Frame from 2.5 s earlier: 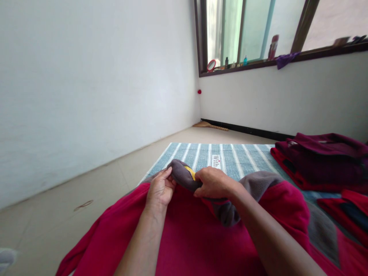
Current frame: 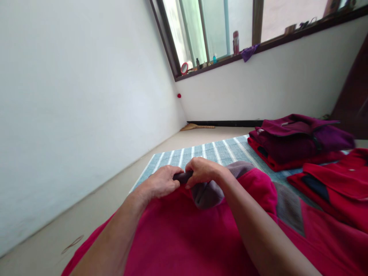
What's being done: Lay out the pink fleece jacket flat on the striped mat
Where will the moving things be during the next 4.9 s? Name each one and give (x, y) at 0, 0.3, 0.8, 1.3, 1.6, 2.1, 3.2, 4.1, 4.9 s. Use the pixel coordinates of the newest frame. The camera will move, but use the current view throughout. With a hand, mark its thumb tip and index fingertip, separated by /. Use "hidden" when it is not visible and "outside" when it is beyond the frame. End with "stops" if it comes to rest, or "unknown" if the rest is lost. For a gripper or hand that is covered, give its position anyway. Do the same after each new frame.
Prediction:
pink fleece jacket with grey collar: (193, 234) (192, 234) (193, 235) (194, 235) (195, 236) (193, 235) (196, 229) (196, 230) (207, 222)
left hand: (179, 185)/(183, 185) (183, 185)/(179, 186) (189, 183)/(178, 190) (187, 188)/(183, 191) (191, 188)/(185, 192) (186, 182)/(182, 183) (186, 156)/(184, 160) (185, 166)/(192, 157) (196, 156)/(195, 155)
right hand: (188, 189)/(188, 182) (190, 179)/(194, 181) (192, 187)/(197, 181) (192, 185)/(196, 182) (191, 186)/(194, 181) (197, 180)/(195, 179) (206, 167)/(202, 169) (201, 166)/(190, 163) (217, 159)/(222, 154)

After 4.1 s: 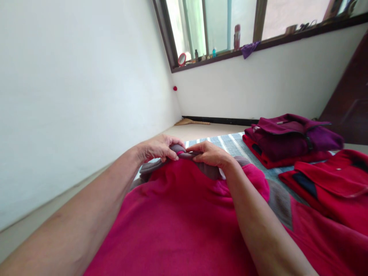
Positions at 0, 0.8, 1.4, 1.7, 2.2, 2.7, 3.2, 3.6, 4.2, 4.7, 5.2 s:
pink fleece jacket with grey collar: (187, 226) (197, 217) (200, 217) (199, 219) (197, 222) (192, 229) (189, 235) (190, 235) (189, 235) (180, 235) (170, 240)
left hand: (178, 159)/(186, 151) (189, 151)/(189, 150) (197, 163)/(196, 153) (205, 174)/(200, 164) (205, 180)/(197, 168) (203, 187)/(194, 174) (196, 192)/(187, 179) (197, 192)/(187, 179) (198, 193)/(187, 178) (198, 193)/(190, 178) (196, 192)/(189, 180)
right hand: (195, 161)/(183, 158) (211, 154)/(217, 150) (213, 157)/(219, 152) (213, 157)/(219, 153) (212, 154)/(215, 152) (193, 167)/(192, 169) (193, 170)/(193, 172) (193, 169)/(193, 172) (189, 171)/(191, 173) (166, 167)/(165, 161) (165, 169)/(165, 166)

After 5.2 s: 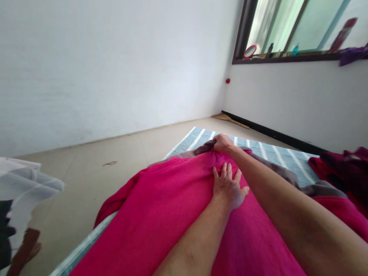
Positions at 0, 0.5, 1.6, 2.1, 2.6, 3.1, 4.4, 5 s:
pink fleece jacket with grey collar: (204, 211) (203, 211) (210, 214) (209, 218) stops
left hand: (249, 185)/(239, 170) (244, 185)/(235, 170) (246, 183)/(235, 167) (245, 180)/(234, 165) (243, 179)/(235, 164) (249, 253)/(235, 214) outside outside
right hand: (215, 149)/(214, 146) (215, 145)/(213, 142) (240, 171)/(237, 165) outside/(250, 252) outside outside unknown

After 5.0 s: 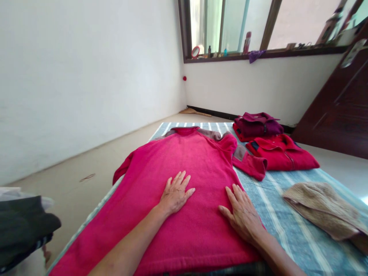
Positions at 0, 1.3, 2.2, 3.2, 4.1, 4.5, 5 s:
left hand: (193, 189)/(190, 178) (193, 191)/(191, 179) (192, 191)/(189, 179) (189, 194)/(188, 180) (175, 146)/(178, 147) (178, 145)/(178, 146) (181, 145)/(179, 143)
right hand: (220, 206)/(226, 189) (194, 265)/(184, 248) (192, 250)/(184, 241) (194, 164)/(196, 161) stops

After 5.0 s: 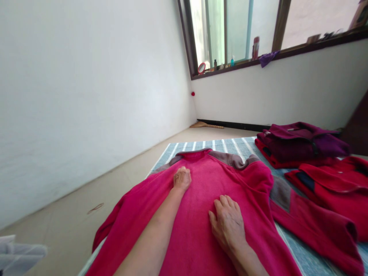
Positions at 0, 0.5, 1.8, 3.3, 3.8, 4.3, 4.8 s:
left hand: (192, 175)/(189, 171) (186, 168)/(183, 165) (191, 172)/(188, 168) (114, 228)/(119, 227) (138, 242)/(142, 242) (139, 246)/(144, 245) (143, 246)/(148, 245)
right hand: (214, 211)/(213, 206) (214, 211)/(214, 208) (212, 210)/(213, 209) (214, 212)/(218, 213) stops

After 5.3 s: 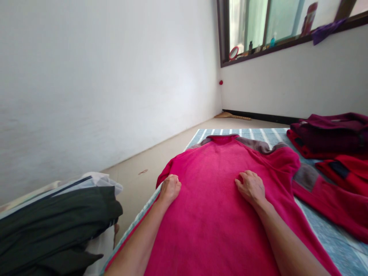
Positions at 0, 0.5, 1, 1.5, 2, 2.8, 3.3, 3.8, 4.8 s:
left hand: (176, 182)/(179, 185) (144, 189)/(146, 189) (159, 188)/(158, 192) (191, 176)/(194, 178) (192, 176)/(194, 179) (178, 169)/(182, 170) (154, 179)/(150, 175) (180, 175)/(181, 171) (179, 172)/(179, 167)
right hand: (237, 179)/(240, 181) (237, 180)/(240, 181) (237, 179)/(240, 181) (237, 179)/(240, 180) (237, 179)/(239, 180) (237, 179)/(239, 180) (237, 179)/(239, 180) (237, 179)/(239, 179) (239, 175)/(247, 167)

